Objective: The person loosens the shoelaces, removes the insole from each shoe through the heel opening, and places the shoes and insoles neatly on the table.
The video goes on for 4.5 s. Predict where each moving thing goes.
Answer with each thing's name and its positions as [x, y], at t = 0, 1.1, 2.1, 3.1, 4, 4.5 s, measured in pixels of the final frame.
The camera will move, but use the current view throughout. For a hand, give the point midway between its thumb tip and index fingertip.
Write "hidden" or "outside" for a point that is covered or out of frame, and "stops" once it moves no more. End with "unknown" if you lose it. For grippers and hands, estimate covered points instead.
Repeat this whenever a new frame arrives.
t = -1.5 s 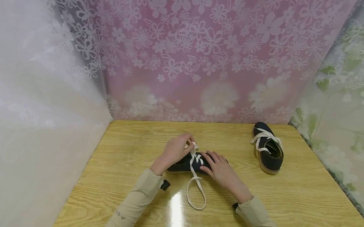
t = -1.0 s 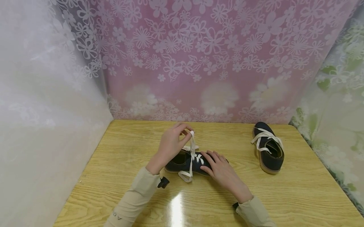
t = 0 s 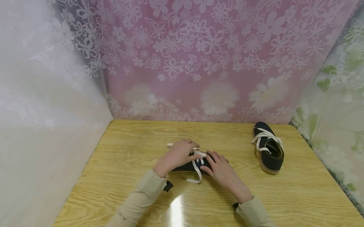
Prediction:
left hand: [203, 151] [197, 141] [199, 137] [199, 155] [202, 133] [194, 129]

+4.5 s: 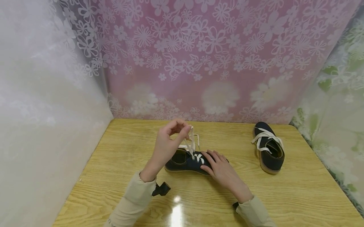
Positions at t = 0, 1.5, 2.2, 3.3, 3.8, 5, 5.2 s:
left hand: [195, 129] [203, 155] [189, 149] [180, 154] [184, 152] [184, 157] [183, 159]

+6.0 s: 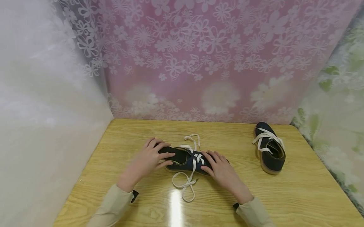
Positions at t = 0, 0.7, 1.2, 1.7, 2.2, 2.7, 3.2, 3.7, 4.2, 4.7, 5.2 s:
black insole: [172, 154] [172, 154] [170, 155] [169, 155] [167, 154] [165, 154] [164, 154] [157, 154] [154, 147] [146, 154] [146, 158]
left hand: [177, 158] [182, 160] [177, 162] [176, 161] [178, 160] [176, 160] [172, 159] [159, 158] [156, 150] [152, 156] [153, 157]

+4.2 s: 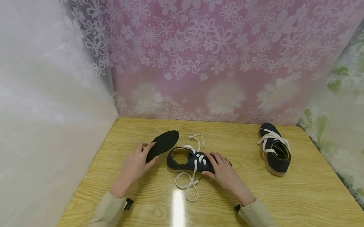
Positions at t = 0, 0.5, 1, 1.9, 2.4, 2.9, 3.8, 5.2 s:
black insole: [159, 146] [150, 153] [151, 157] [148, 143] stops
left hand: [161, 149] [156, 155] [157, 155] [156, 151] [156, 148] [179, 142] [196, 147] [197, 157]
right hand: [207, 162] [207, 162] [207, 162] [207, 162] [207, 162] [207, 162] [194, 190] [220, 160]

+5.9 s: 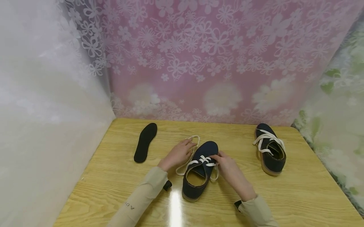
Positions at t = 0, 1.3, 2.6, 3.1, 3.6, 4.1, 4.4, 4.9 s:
navy sneaker with white laces: [201, 170] [201, 170] [200, 171] [199, 177] [208, 169] [222, 160] [230, 155] [234, 144]
left hand: [198, 148] [191, 158] [196, 161] [196, 183] [207, 174] [222, 164] [230, 158] [233, 147]
right hand: [218, 160] [218, 160] [218, 163] [209, 180] [216, 172] [233, 164] [239, 156] [243, 145]

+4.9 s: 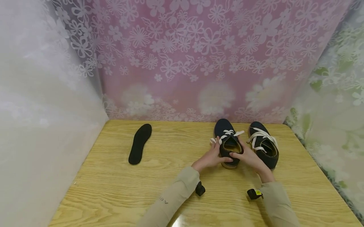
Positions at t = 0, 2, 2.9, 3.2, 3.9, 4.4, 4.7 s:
navy sneaker with white laces: [264, 145] [257, 157] [257, 161] [256, 164] [251, 168] [249, 172] [242, 175]
right hand: [237, 144] [258, 156] [268, 149] [267, 154] [266, 154] [264, 161] [262, 166]

